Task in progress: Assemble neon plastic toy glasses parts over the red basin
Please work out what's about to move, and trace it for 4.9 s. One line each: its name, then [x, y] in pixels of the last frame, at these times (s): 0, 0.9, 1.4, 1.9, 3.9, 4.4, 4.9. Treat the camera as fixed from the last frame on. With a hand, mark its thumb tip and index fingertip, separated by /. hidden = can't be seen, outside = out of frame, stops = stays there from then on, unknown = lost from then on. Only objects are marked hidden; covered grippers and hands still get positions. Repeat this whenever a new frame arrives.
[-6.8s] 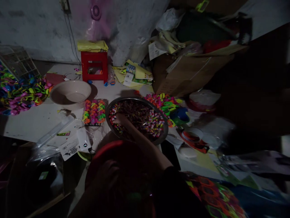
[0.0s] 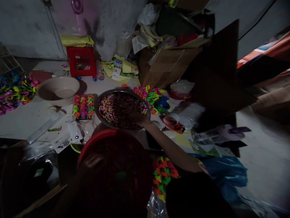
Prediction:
handful of small pink wrapped pieces: hidden hidden hidden hidden [157, 120] [135, 127] [124, 148]
yellow plastic toy frame: hidden hidden hidden [112, 145] [138, 113] hidden hidden
left hand: [104, 165]/[105, 157] [117, 177]/[119, 160] [123, 171]/[122, 152] [113, 146]/[111, 143] [109, 152]/[109, 144] [99, 150]/[103, 145] unknown
right hand: [133, 118]/[127, 116] [113, 168]/[112, 165] [121, 173]/[121, 165] [134, 167]/[131, 160] [149, 118]/[153, 121] [130, 126]/[134, 127] [119, 153]/[120, 149]

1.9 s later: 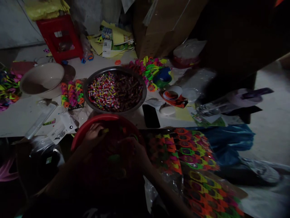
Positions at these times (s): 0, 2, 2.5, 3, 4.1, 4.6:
handful of small pink wrapped pieces: hidden [145, 99] [123, 110] [114, 134] [105, 148] [104, 148]
yellow plastic toy frame: [104, 131] [124, 95] hidden hidden hidden hidden
left hand: [104, 132]/[103, 130] [96, 141]/[96, 132] [92, 139]/[96, 133] unknown
right hand: [124, 150]/[122, 144] [136, 98]/[141, 100] [118, 110]/[122, 111] [108, 139]/[111, 135] [109, 146]/[100, 140] [108, 146]/[99, 139]

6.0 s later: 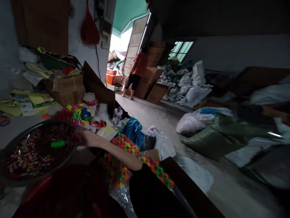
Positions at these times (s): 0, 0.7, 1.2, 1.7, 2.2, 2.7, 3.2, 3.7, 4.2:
handful of small pink wrapped pieces: hidden hidden [70, 197] [65, 211] outside [69, 185] [75, 161] [59, 204] [57, 215]
yellow plastic toy frame: hidden hidden outside outside outside [67, 201] hidden hidden hidden

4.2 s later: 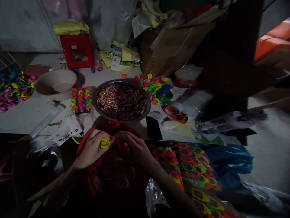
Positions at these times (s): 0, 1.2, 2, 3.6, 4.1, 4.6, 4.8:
handful of small pink wrapped pieces: [122, 146] [114, 150] [191, 105] [119, 151] [114, 154] [122, 148] [125, 149]
yellow plastic toy frame: hidden hidden hidden [102, 148] [105, 139] [105, 144] [104, 143]
left hand: [109, 142]/[109, 137] [108, 147]/[111, 147] [101, 139]/[103, 137] [92, 137]/[104, 141] [106, 142]/[105, 134] [107, 136]/[110, 138] [109, 137]/[111, 138]
right hand: [123, 143]/[115, 139] [116, 151]/[113, 149] [175, 104]/[172, 108] [118, 154]/[111, 149] [114, 158]/[107, 154] [120, 150]/[114, 146] [121, 149]/[115, 143]

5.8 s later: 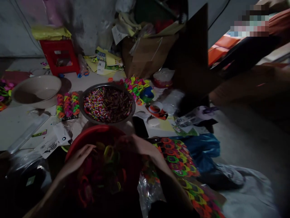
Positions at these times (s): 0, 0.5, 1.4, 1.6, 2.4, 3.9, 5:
handful of small pink wrapped pieces: [123, 143] [134, 124] [116, 151] [114, 153] hidden hidden [113, 153]
yellow plastic toy frame: hidden hidden [103, 149] [101, 150] [113, 165] hidden hidden
green plastic toy frame: hidden hidden hidden hidden hidden [94, 143] [102, 154]
pink plastic toy frame: hidden hidden hidden hidden hidden [91, 137] [106, 145]
left hand: [92, 147]/[96, 147] [101, 152]/[102, 142] [106, 150]/[107, 146] [105, 150]/[104, 146] [102, 159]/[104, 149] [91, 143]/[89, 141] [102, 150]/[104, 144]
right hand: [124, 145]/[121, 146] [129, 126]/[130, 123] [119, 153]/[108, 146] [119, 153]/[106, 147] [125, 155]/[125, 158] [128, 130]/[126, 130] [113, 155]/[109, 154]

